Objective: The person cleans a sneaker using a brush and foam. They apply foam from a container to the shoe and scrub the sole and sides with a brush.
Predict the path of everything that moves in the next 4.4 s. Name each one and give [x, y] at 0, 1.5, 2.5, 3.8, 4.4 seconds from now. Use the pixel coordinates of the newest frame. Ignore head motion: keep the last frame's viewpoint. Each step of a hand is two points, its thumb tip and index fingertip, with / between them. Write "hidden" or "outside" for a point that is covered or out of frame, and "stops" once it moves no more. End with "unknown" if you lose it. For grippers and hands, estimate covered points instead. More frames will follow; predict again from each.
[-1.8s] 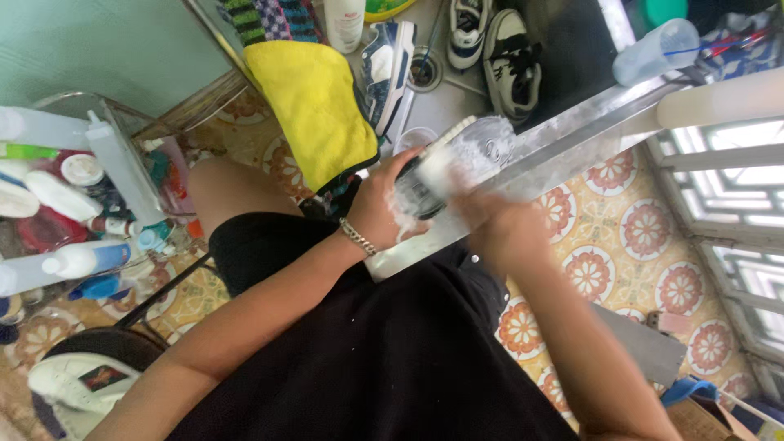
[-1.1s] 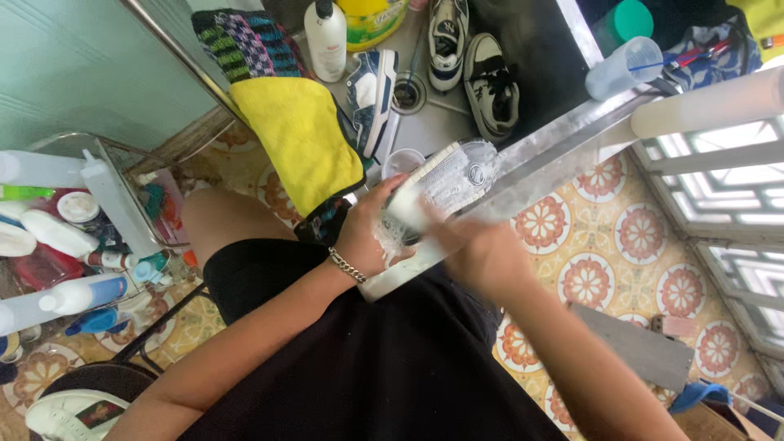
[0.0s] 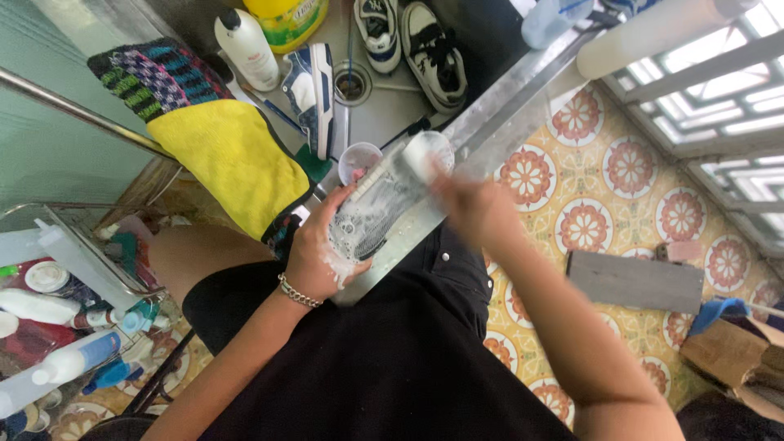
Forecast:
white scrubbing brush: [428, 160] [408, 206] [408, 176] [386, 214] [357, 242]
left hand: [373, 262]/[350, 187] [380, 253]/[354, 175] [379, 261]/[359, 184] [380, 254]/[355, 181] [392, 252]/[355, 176]
right hand: [441, 182]/[438, 162] [434, 224]/[427, 200] [441, 190]/[429, 164] [425, 223]/[413, 198] [403, 243]/[383, 215]

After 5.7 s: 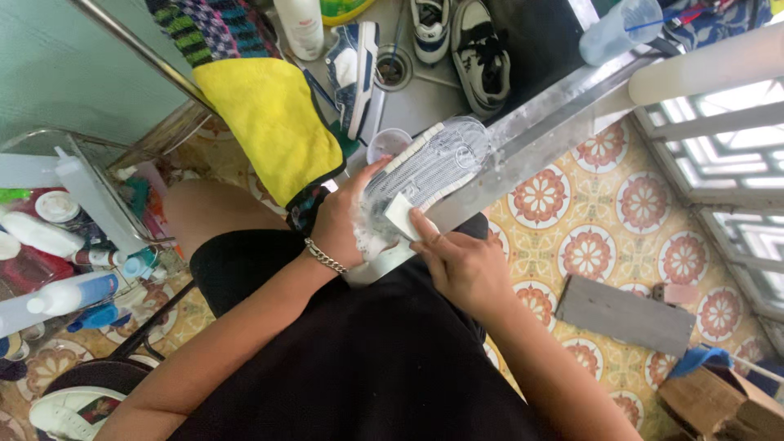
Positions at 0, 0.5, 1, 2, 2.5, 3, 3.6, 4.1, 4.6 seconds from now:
white and black sneaker: [424, 179] [422, 179] [421, 180] [308, 108] [297, 119] [375, 172] [377, 178] [383, 173] [378, 179]
white scrubbing brush: [405, 218] [485, 176] [414, 221] [399, 128] [390, 155] [447, 182] [431, 184] [389, 227] [437, 172]
left hand: [404, 233]/[386, 157] [402, 237]/[389, 159] [402, 234]/[390, 159] [325, 170]/[300, 125] [314, 171]/[269, 116] [358, 207]/[352, 166] [364, 206]/[380, 156] [382, 217]/[379, 154] [378, 212]/[379, 156]
right hand: [441, 228]/[439, 196] [471, 216]/[473, 189] [451, 228]/[448, 197] [414, 146]/[414, 130] [405, 153]/[409, 149] [458, 208]/[454, 171] [435, 213]/[436, 190] [419, 237]/[408, 209] [449, 211]/[436, 181]

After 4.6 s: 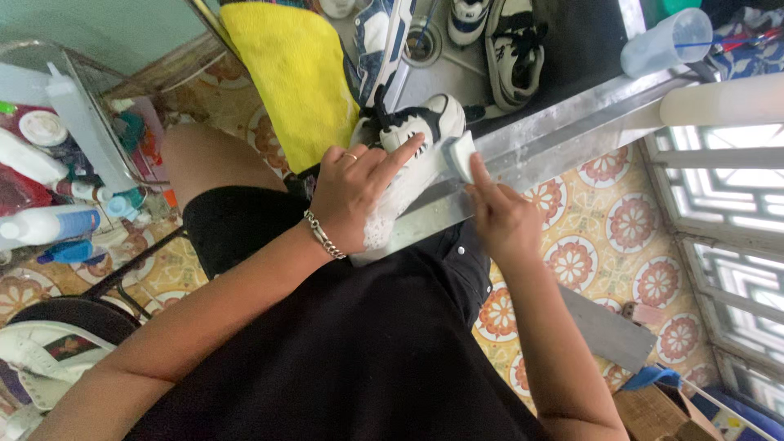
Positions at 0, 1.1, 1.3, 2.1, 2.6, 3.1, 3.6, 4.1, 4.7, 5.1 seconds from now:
white and black sneaker: [408, 157] [414, 154] [419, 153] [412, 165] [392, 193] [390, 189] stops
white scrubbing brush: [463, 160] [401, 203] [421, 192] [448, 176] [423, 202] [480, 168] [430, 208] [482, 155] [480, 156] [470, 163]
left hand: [400, 191]/[416, 133] [411, 207]/[402, 122] [385, 178]/[399, 116] [399, 199]/[397, 125] [362, 231]/[377, 173] [350, 234]/[380, 177] [354, 234]/[377, 176] [362, 238]/[379, 178] stops
right hand: [467, 202]/[461, 170] [424, 229]/[422, 200] [445, 218]/[440, 190] [455, 206]/[453, 188] [449, 230]/[450, 199] [479, 205]/[481, 180] [467, 231]/[460, 200] [488, 192]/[484, 163] [487, 195]/[482, 177] [487, 200]/[480, 172]

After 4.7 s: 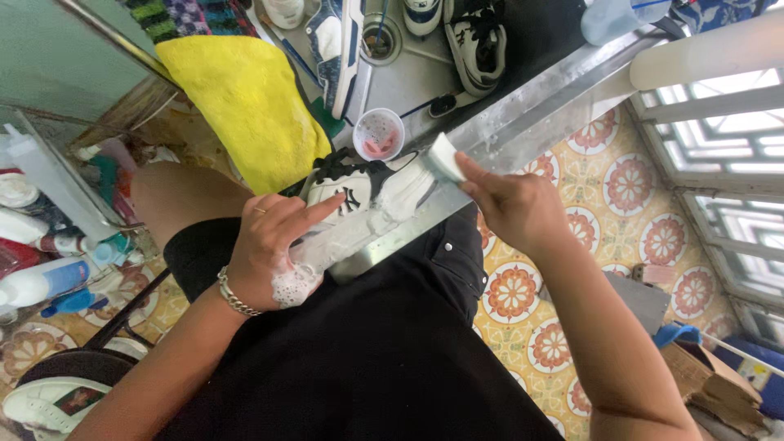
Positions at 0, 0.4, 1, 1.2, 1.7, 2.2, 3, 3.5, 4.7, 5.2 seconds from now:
white and black sneaker: [358, 206] [357, 207] [360, 208] [357, 209] [355, 212] [358, 212] [340, 194] [446, 204] [428, 192] [413, 186]
white scrubbing brush: [447, 159] [438, 168] [449, 162] [415, 191] [426, 177] [441, 175] [490, 158] [554, 236] [553, 199] [487, 223]
left hand: [337, 260]/[341, 198] [337, 258]/[342, 196] [333, 261]/[342, 198] [334, 259]/[341, 198] [334, 262]/[342, 198] [334, 262]/[345, 200] [419, 194]/[410, 152] [496, 253]/[518, 195] [487, 238]/[496, 191] [487, 240]/[489, 191]
right hand: [461, 198]/[453, 180] [461, 203]/[450, 176] [457, 202]/[452, 171] [439, 221]/[427, 201] [452, 207]/[443, 187] [456, 204]/[447, 181] [490, 192]/[485, 171] [573, 258]/[584, 230] [561, 226]/[559, 201] [539, 240]/[532, 215]

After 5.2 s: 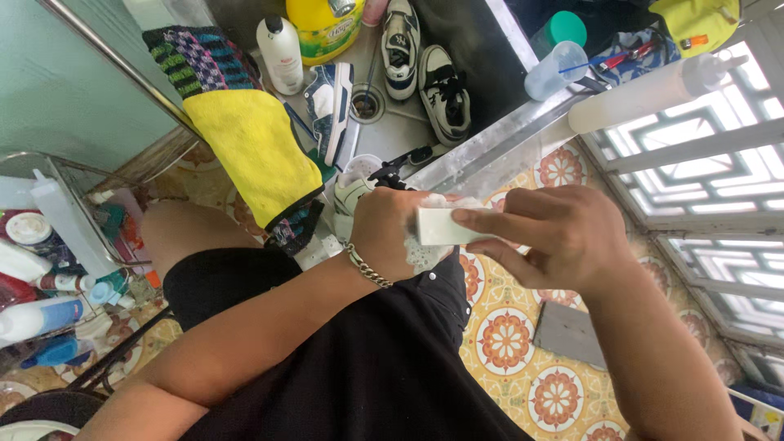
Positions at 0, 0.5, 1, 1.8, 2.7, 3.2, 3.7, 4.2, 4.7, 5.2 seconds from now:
white and black sneaker: [390, 202] [394, 203] [389, 199] [347, 211] [338, 197] [336, 205] [336, 205] [333, 210] [316, 221] [313, 230]
white scrubbing brush: [448, 225] [496, 200] [450, 230] [378, 249] [382, 221] [342, 275] [363, 236] [363, 238] [347, 240] [371, 191]
left hand: [453, 245]/[452, 205] [447, 245]/[446, 204] [454, 253]/[450, 211] [368, 253]/[360, 210] [349, 259]/[342, 221] [329, 278]/[319, 239] [330, 280]/[320, 248] [329, 285]/[318, 251] [297, 307]/[294, 266] [295, 309]/[291, 270]
right hand: [491, 237]/[483, 218] [502, 225]/[497, 198] [487, 242]/[481, 221] [399, 266]/[402, 243] [389, 252]/[387, 230] [371, 278]/[366, 258] [378, 255]/[374, 236] [375, 258]/[372, 240] [379, 241]/[372, 223] [381, 223]/[374, 202]

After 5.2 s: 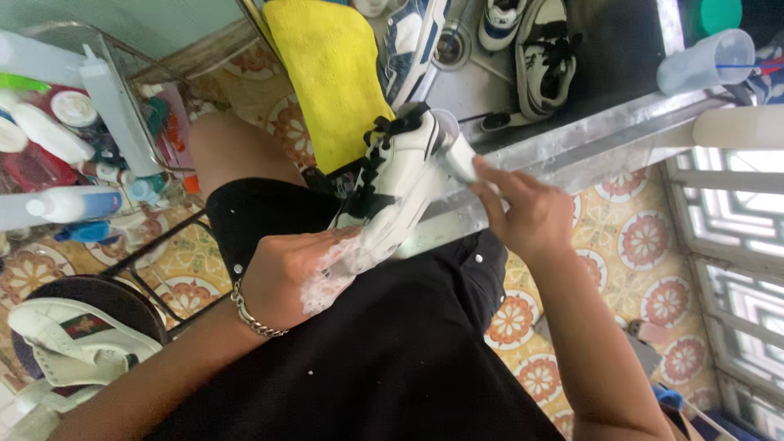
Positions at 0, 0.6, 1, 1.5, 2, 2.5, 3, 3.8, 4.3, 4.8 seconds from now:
white and black sneaker: [392, 190] [398, 185] [400, 177] [411, 178] [418, 174] [408, 173] [368, 172] [400, 186] [391, 220] [396, 217]
white scrubbing brush: [462, 159] [444, 194] [428, 216] [454, 216] [418, 259] [425, 233] [456, 117] [473, 185] [492, 182] [468, 197]
left hand: [355, 272]/[360, 230] [363, 268]/[367, 228] [376, 251]/[378, 228] [398, 249]/[404, 207] [395, 221]/[406, 168] [385, 235]/[378, 167] [290, 231]/[325, 200] [410, 220]/[406, 133] [453, 163]/[434, 169] [453, 165]/[439, 172]
right hand: [461, 197]/[462, 173] [449, 229]/[449, 207] [453, 237]/[451, 214] [455, 253]/[457, 226] [443, 268]/[445, 245] [448, 248]/[446, 223] [464, 133]/[475, 123] [484, 206]/[494, 181] [490, 214]/[498, 191] [474, 230]/[482, 210]

